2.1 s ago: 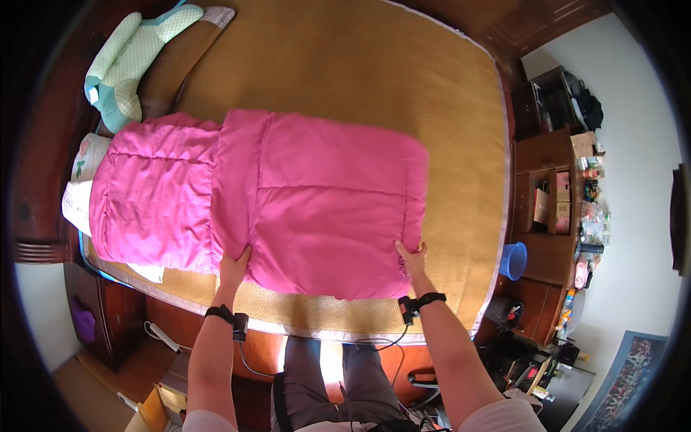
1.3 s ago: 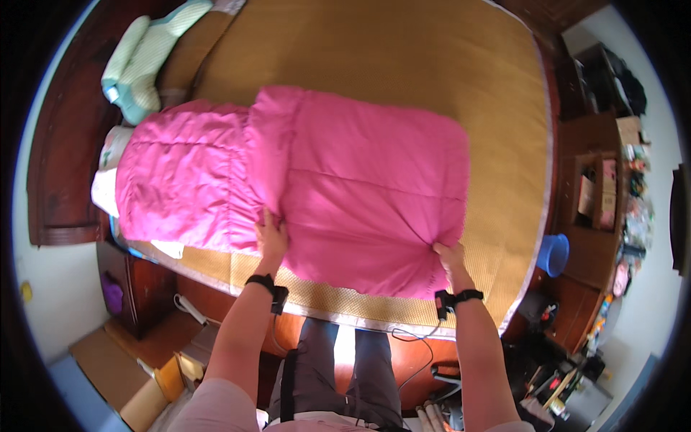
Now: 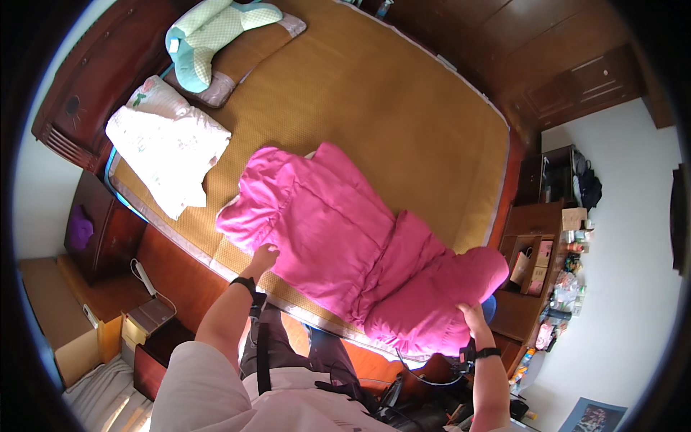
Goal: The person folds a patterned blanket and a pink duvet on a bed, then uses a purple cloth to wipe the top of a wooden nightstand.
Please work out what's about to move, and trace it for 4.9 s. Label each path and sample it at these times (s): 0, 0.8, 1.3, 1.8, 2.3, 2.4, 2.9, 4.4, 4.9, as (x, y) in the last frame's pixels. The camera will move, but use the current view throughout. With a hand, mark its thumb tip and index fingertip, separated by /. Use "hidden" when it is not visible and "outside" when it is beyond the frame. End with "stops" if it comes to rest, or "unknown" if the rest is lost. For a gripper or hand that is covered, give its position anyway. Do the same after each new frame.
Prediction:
pink duvet: (362, 254) (305, 210) (320, 213) (318, 222) (312, 243) (308, 244) (236, 172) (156, 120) (156, 120)
left hand: (280, 252)/(277, 247) (219, 223)/(210, 226) (249, 206)/(231, 197) (254, 221)/(253, 224) (253, 261)/(254, 254) (251, 264)/(250, 253) (146, 203)/(151, 175) (145, 157)/(139, 141) (129, 193)/(128, 180)
right hand: (458, 301)/(460, 293) (318, 262)/(328, 252) (354, 275)/(376, 278) (365, 277)/(376, 282) (363, 293)/(369, 289) (360, 293)/(367, 285) (316, 233)/(328, 212) (262, 185)/(274, 192) (278, 192)/(286, 196)

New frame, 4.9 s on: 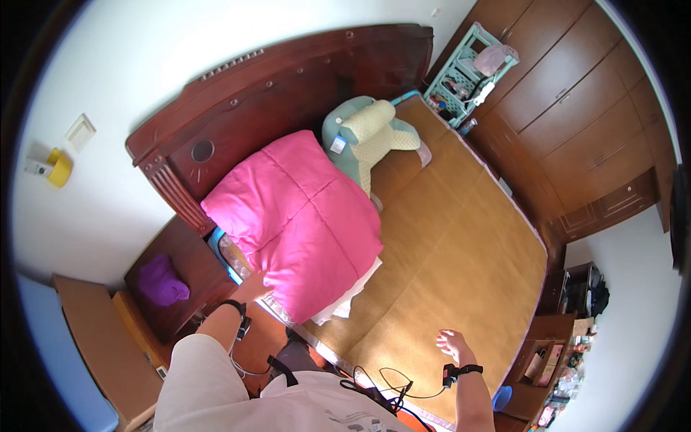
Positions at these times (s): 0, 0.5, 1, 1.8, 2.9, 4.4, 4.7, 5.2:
purple cloth: (162, 281) (162, 281) (162, 281) (162, 281) (182, 319) (194, 256) (187, 271) (206, 243)
left hand: (275, 289)/(267, 271) (249, 375)/(241, 370) (233, 417)/(229, 414) (174, 374)/(170, 366) (182, 321)/(173, 321) (189, 317)/(180, 311) (186, 339)/(181, 349) (178, 323)/(188, 343)
right hand: (442, 333)/(440, 333) (419, 326)/(422, 326) (373, 326)/(375, 320) (202, 306)/(205, 306) (167, 301)/(166, 299) (184, 260)/(179, 239) (179, 279)/(172, 258) (197, 253)/(191, 238)

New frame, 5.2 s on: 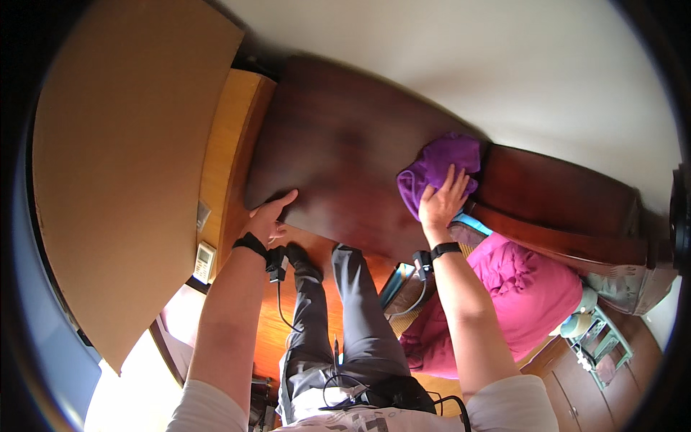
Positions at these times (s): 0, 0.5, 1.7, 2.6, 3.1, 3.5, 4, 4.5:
purple cloth: (437, 171) (438, 157) (337, 118) (408, 225) (374, 222) (338, 208) (280, 197) (284, 182)
left hand: (293, 194)/(272, 210) (301, 192)/(274, 209) (303, 193)/(280, 207) (300, 190)/(277, 204) (301, 188)/(280, 205) (299, 186)/(283, 198) (250, 244)/(271, 249) (256, 229)/(274, 233)
right hand: (428, 185)/(448, 165) (437, 164)/(461, 153) (344, 137)/(345, 107) (407, 236)/(424, 216) (370, 239)/(388, 218) (334, 228)/(343, 201) (292, 218)/(289, 192) (288, 196)/(276, 174)

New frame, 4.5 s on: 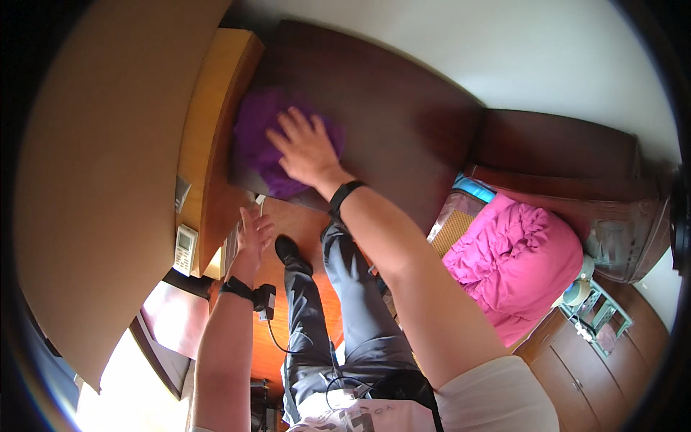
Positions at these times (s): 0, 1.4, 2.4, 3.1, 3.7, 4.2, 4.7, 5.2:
purple cloth: (281, 140) (411, 121) (294, 68) (275, 160) (416, 197) (443, 143) (404, 92) (301, 56)
left hand: (242, 209)/(262, 215) (294, 181)/(278, 190) (300, 175)/(282, 197) (265, 225)/(264, 221) (287, 173)/(270, 180) (290, 171)/(276, 183) (297, 176)/(280, 188) (300, 175)/(267, 200)
right hand: (278, 168)/(266, 142) (402, 139)/(420, 116) (275, 86)/(284, 47) (270, 191)/(257, 163) (402, 221)/(415, 196) (427, 159)/(446, 136) (398, 99)/(414, 75) (288, 69)/(290, 40)

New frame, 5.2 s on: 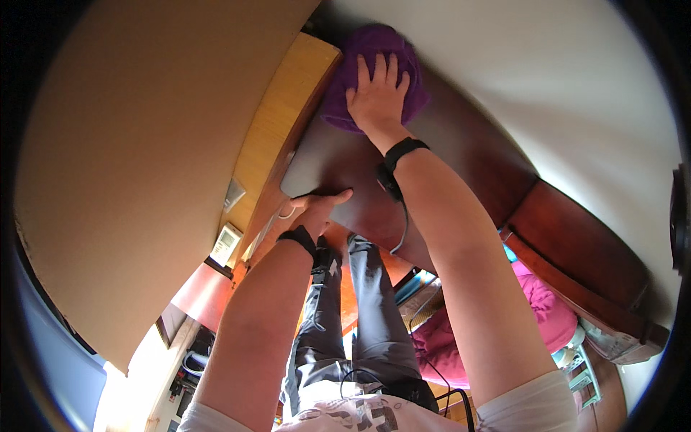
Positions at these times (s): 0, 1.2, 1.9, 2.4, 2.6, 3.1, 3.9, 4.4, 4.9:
purple cloth: (374, 78) (463, 238) (477, 231) (451, 258) (434, 259) (389, 232) (307, 184) (353, 213) (337, 209)
left hand: (345, 192)/(308, 204) (353, 182)/(336, 187) (350, 182)/(328, 186) (346, 179)/(327, 181) (339, 177)/(321, 182) (343, 190)/(328, 183) (284, 177)/(301, 179) (359, 203)/(340, 204) (340, 201)/(335, 206)
right hand: (357, 88)/(366, 58) (457, 244)/(476, 243) (493, 225)/(491, 238) (466, 257)/(460, 260) (451, 262)/(442, 268) (396, 236)/(382, 234) (356, 227)/(360, 228) (450, 215)/(477, 213) (419, 231)/(472, 206)

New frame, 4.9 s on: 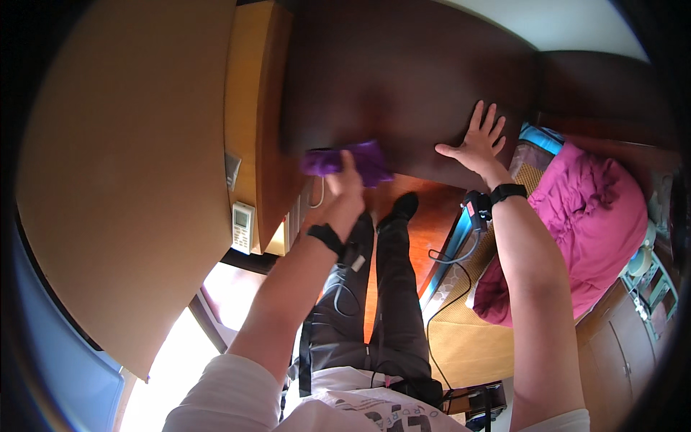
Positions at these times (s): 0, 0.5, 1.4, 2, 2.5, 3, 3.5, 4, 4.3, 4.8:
purple cloth: (348, 162) (328, 169) (351, 10) (424, 107) (409, 131) (448, 124) (314, 99) (363, 103) (479, 112) (492, 152)
left hand: (346, 149)/(347, 162) (330, 152)/(307, 162) (397, 30)/(364, 0) (428, 132)/(433, 123) (413, 147)/(421, 137) (410, 135)/(412, 119) (302, 209)/(291, 193) (307, 180)/(287, 173) (328, 148)/(293, 154) (345, 137)/(319, 145)
right hand: (440, 149)/(482, 102) (431, 147)/(473, 98) (429, 150)/(470, 101) (431, 143)/(470, 100) (454, 136)/(476, 105) (431, 144)/(461, 116) (309, 128)/(308, 97) (370, 126)/(363, 107) (471, 127)/(477, 108) (497, 160)/(511, 151)

